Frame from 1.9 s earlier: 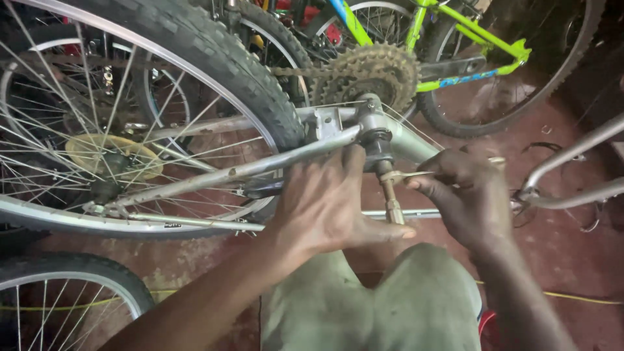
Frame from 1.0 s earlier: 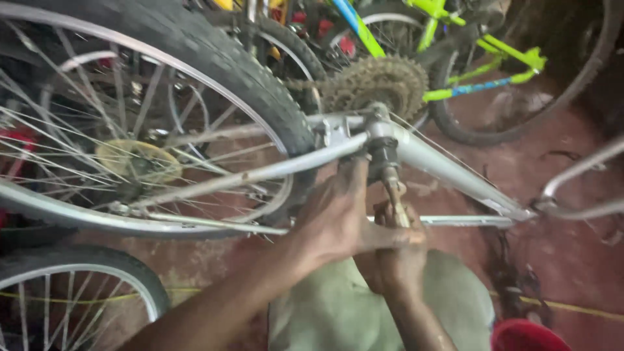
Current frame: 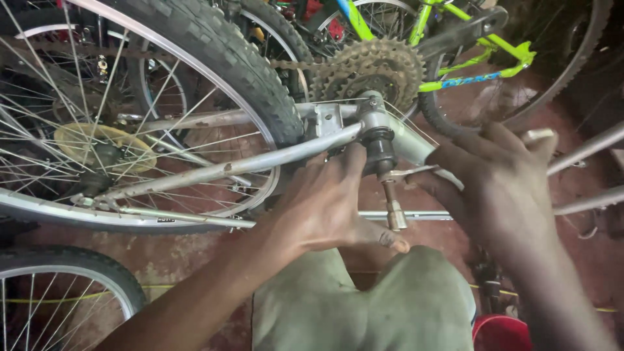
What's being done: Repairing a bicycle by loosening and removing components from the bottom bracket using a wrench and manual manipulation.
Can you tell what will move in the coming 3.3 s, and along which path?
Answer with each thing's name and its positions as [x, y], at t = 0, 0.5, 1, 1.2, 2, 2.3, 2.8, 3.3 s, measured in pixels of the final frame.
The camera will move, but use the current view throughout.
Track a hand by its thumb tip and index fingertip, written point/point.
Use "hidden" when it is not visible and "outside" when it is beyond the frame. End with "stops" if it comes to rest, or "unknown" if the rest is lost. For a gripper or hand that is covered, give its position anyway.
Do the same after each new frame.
silver wrench: [464, 158] [462, 163] [444, 180] [459, 172] [389, 202] [386, 203] [384, 205] [589, 123]
metal crank puller tool: [392, 198] [394, 197] [397, 194] [396, 194] [404, 203] [401, 205] [398, 206] [416, 192]
black crank arm: [327, 174] [320, 182] [320, 183] [335, 167] [342, 178] [336, 174] [343, 174] [335, 162]
left hand: [399, 245]/[356, 161] [403, 240]/[363, 145] [409, 239]/[367, 149] [403, 237]/[371, 157] [416, 245]/[388, 176] [415, 248]/[383, 180] [410, 247]/[379, 184] [407, 220]/[365, 155]
right hand: [413, 182]/[430, 163] [414, 187]/[431, 171] [409, 188]/[424, 189] [417, 189]/[432, 178] [384, 218]/[390, 210] [393, 206]/[388, 210] [388, 203]/[381, 205] [490, 132]/[526, 116]

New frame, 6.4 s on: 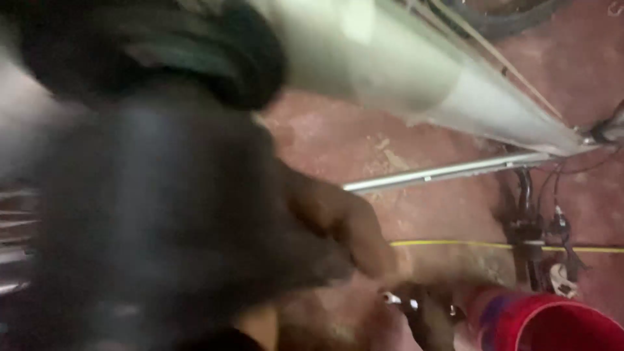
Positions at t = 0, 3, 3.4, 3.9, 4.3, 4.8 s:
black crank arm: [166, 210] [166, 210] [166, 210] [166, 210] [252, 167] [423, 84]

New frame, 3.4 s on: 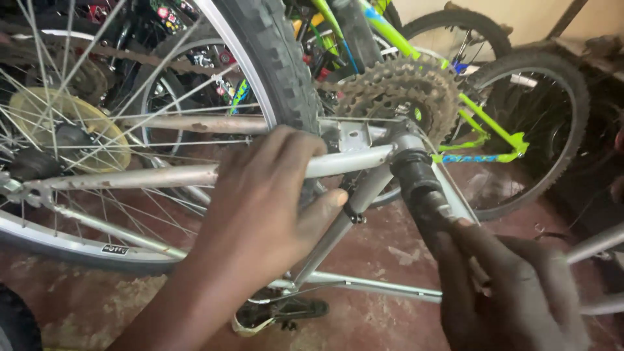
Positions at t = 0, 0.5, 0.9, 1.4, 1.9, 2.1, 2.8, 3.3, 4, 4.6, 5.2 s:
metal crank puller tool: [456, 230] [439, 230] [441, 234] [444, 239] [444, 245] [437, 246] [432, 226] [439, 228] [426, 250] [459, 242] [462, 239]
black crank arm: [434, 219] [434, 219] [440, 223] [448, 228] [443, 227] [437, 233] [422, 218] [424, 223] [441, 209] [480, 229] [485, 236]
left hand: [332, 199]/[317, 151] [376, 220]/[391, 179] [430, 225]/[458, 215] [451, 235]/[455, 202] [424, 234]/[445, 198] [418, 239]/[442, 199] [394, 235]/[386, 194] [372, 174]/[434, 206] [419, 157]/[455, 165] [485, 172]/[497, 186] [494, 173]/[511, 187]
right hand: [450, 237]/[472, 234] [430, 232]/[426, 237] [412, 237]/[435, 224] [437, 253]/[452, 241] [438, 255]/[460, 261] [433, 266]/[452, 295] [461, 223]/[421, 290] [483, 220]/[407, 276] [416, 254]/[418, 246] [464, 258]/[422, 252] [449, 257]/[484, 218]

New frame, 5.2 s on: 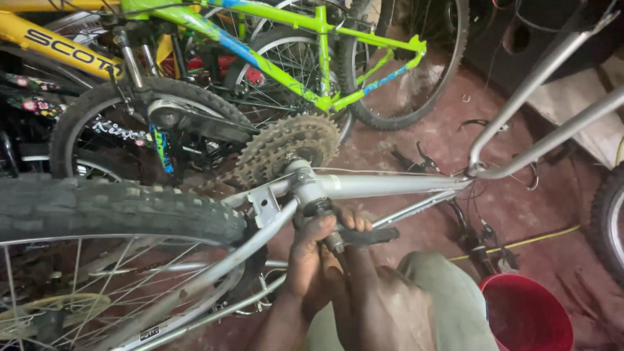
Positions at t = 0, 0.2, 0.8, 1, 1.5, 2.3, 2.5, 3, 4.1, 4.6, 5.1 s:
metal crank puller tool: [341, 257] [344, 258] [343, 252] [343, 253] [345, 263] [347, 263] [350, 265] [345, 261] [353, 267] [344, 270] [351, 275]
black crank arm: [361, 236] [360, 232] [370, 235] [371, 235] [370, 236] [373, 236] [371, 236] [371, 237] [372, 238] [367, 245] [366, 248]
left hand: [330, 222]/[345, 224] [330, 220]/[346, 222] [328, 219]/[346, 224] [327, 220]/[346, 223] [327, 221]/[346, 222] [327, 222]/[347, 224] [326, 223]/[345, 223] [326, 224]/[345, 224] [326, 225]/[347, 225] [322, 233]/[345, 234] [324, 235]/[347, 235]
right hand: [337, 277]/[351, 232] [338, 287]/[355, 230] [343, 285]/[346, 243] [341, 284]/[353, 241] [343, 288]/[343, 297] [347, 281]/[346, 304] [365, 261]/[365, 310] [353, 286]/[359, 299] [374, 262]/[378, 316] [332, 289]/[350, 310] [366, 259]/[368, 316]

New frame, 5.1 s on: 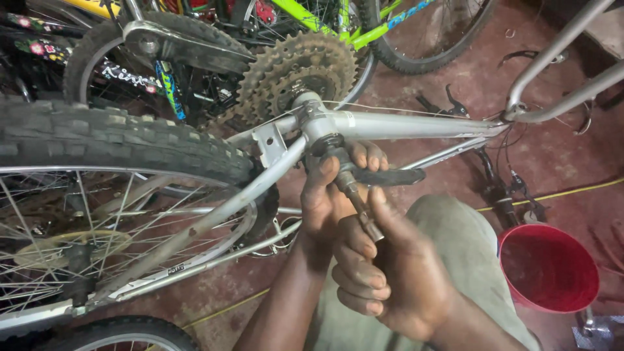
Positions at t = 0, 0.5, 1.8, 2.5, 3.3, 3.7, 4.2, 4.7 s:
black crank arm: [378, 176] [371, 179] [348, 186] [351, 188] [357, 184] [357, 184] [354, 185] [350, 184]
left hand: [331, 162]/[357, 163] [332, 157]/[355, 162] [330, 159]/[349, 163] [307, 154]/[352, 161] [323, 181]/[353, 155] [316, 182]/[353, 153] [313, 186]/[354, 156] [312, 185]/[352, 154]
right hand: [379, 190]/[378, 248] [351, 222]/[373, 228] [346, 216]/[369, 184] [347, 213]/[365, 193] [355, 217]/[350, 212] [359, 222]/[365, 265] [359, 224]/[340, 265] [356, 231]/[363, 201]

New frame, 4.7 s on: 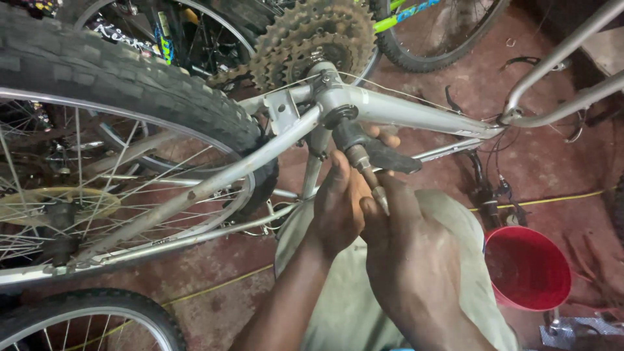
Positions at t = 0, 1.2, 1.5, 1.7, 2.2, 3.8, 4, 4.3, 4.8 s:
metal crank puller tool: [371, 179] [376, 181] [374, 177] [373, 176] [375, 177] [392, 176] [393, 174] [380, 171] [368, 166]
black crank arm: [382, 154] [381, 155] [382, 155] [379, 153] [382, 154] [395, 153] [388, 146] stops
left hand: [333, 156]/[375, 131] [360, 173]/[376, 133] [356, 174]/[373, 131] [355, 174]/[372, 131] [356, 164]/[380, 137] [364, 158]/[357, 176] [351, 172]/[356, 160] [302, 146]/[296, 110] [296, 141]/[287, 89]
right hand: [371, 208]/[381, 180] [377, 218]/[405, 230] [388, 200]/[383, 250] [394, 197]/[376, 247] [395, 194]/[383, 244] [395, 166]/[383, 183] [395, 162]/[374, 184] [386, 170]/[359, 177] [367, 199]/[361, 188]

